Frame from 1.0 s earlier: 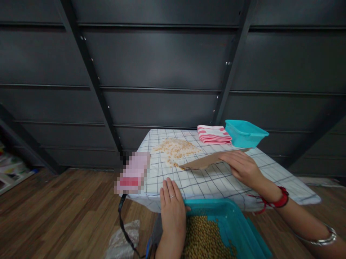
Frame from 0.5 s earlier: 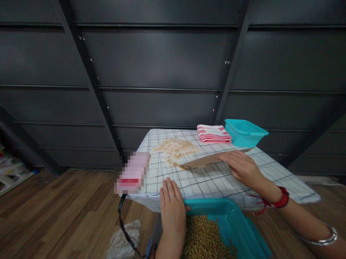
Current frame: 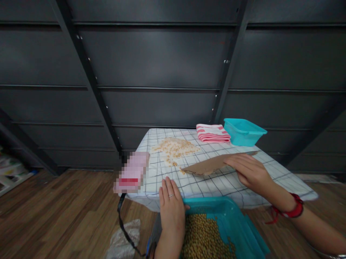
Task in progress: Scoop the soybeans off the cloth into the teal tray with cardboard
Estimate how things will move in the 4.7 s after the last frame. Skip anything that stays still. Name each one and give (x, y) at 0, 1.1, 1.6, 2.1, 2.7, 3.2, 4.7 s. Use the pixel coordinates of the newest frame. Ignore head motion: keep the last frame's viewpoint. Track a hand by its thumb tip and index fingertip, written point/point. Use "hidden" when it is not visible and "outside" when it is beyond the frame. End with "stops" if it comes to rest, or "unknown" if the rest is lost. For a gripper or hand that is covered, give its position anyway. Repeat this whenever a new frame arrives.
brown cardboard piece: (216, 163) (221, 165) (230, 171) (222, 164) (226, 174) (226, 171) (230, 173)
right hand: (240, 165)/(224, 163) (246, 168)/(228, 164) (257, 176)/(237, 171) (245, 167)/(227, 164) (256, 182)/(236, 177) (251, 176)/(234, 173) (260, 176)/(239, 173)

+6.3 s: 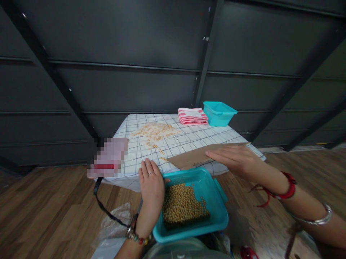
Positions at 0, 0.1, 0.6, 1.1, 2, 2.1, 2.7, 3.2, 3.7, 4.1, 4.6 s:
brown cardboard piece: (203, 155) (204, 156) (207, 160) (210, 158) (218, 166) (218, 164) (217, 160) (206, 158) (213, 165) (197, 152) (190, 149)
right hand: (224, 156)/(205, 155) (225, 158)/(206, 157) (230, 166)/(214, 164) (233, 164)/(217, 160) (246, 176)/(228, 168) (244, 174)/(227, 167) (247, 170)/(230, 162) (229, 164)/(214, 161) (242, 168)/(224, 166) (222, 152)/(205, 152) (212, 149)/(198, 150)

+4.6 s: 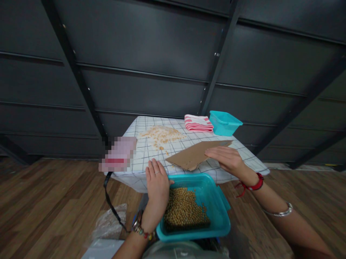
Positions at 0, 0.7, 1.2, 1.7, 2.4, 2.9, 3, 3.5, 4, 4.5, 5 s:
brown cardboard piece: (197, 154) (203, 158) (208, 161) (217, 167) (217, 159) (188, 140) (185, 137) (186, 138) (187, 139) (187, 142) (189, 143)
right hand: (218, 155)/(205, 155) (226, 161)/(211, 160) (233, 166)/(218, 163) (245, 173)/(228, 168) (243, 163)/(228, 159) (205, 140)/(192, 139) (201, 138)/(189, 137) (202, 139)/(190, 137) (202, 140)/(191, 138) (202, 141)/(192, 140) (203, 141)/(195, 140)

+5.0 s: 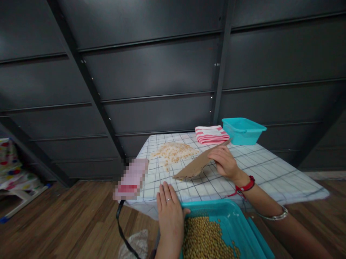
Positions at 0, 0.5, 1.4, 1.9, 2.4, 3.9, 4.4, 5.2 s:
brown cardboard piece: (200, 163) (206, 165) (212, 171) (214, 173) (214, 178) (212, 180) (221, 190) (218, 165)
right hand: (216, 159)/(206, 159) (224, 162)/(211, 162) (233, 169)/(214, 166) (235, 171)/(215, 167) (238, 176)/(216, 172) (236, 173)/(218, 173) (249, 180)/(229, 181) (241, 159)/(222, 155)

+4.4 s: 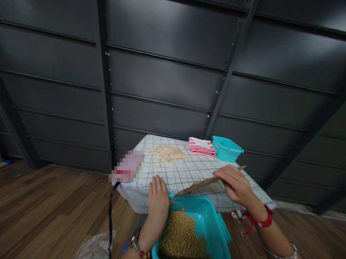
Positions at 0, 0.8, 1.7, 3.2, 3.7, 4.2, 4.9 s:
brown cardboard piece: (206, 182) (206, 166) (186, 147) (203, 176) (200, 174) (190, 157) (189, 169)
right hand: (226, 178)/(213, 176) (223, 165)/(211, 158) (196, 149)/(189, 145) (216, 181)/(204, 180) (215, 178)/(201, 177) (201, 157)/(191, 156) (202, 172)/(191, 171)

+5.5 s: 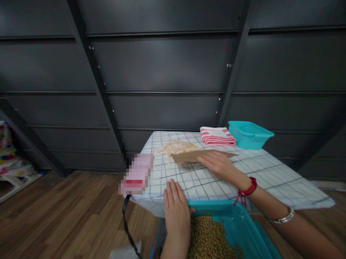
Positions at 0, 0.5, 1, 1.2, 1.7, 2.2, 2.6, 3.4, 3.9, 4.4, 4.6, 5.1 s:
brown cardboard piece: (199, 155) (205, 153) (207, 153) (207, 153) (206, 154) (210, 156) (209, 159) (214, 164) (209, 161) (205, 163) (207, 165) (211, 163)
right hand: (205, 161)/(197, 160) (221, 153)/(208, 152) (224, 152)/(209, 151) (225, 152)/(211, 151) (225, 153)/(210, 152) (228, 155)/(213, 154) (226, 158)/(212, 157) (233, 161)/(219, 161) (228, 158)/(214, 157) (225, 160)/(212, 160) (228, 159)/(215, 161) (234, 157)/(220, 158)

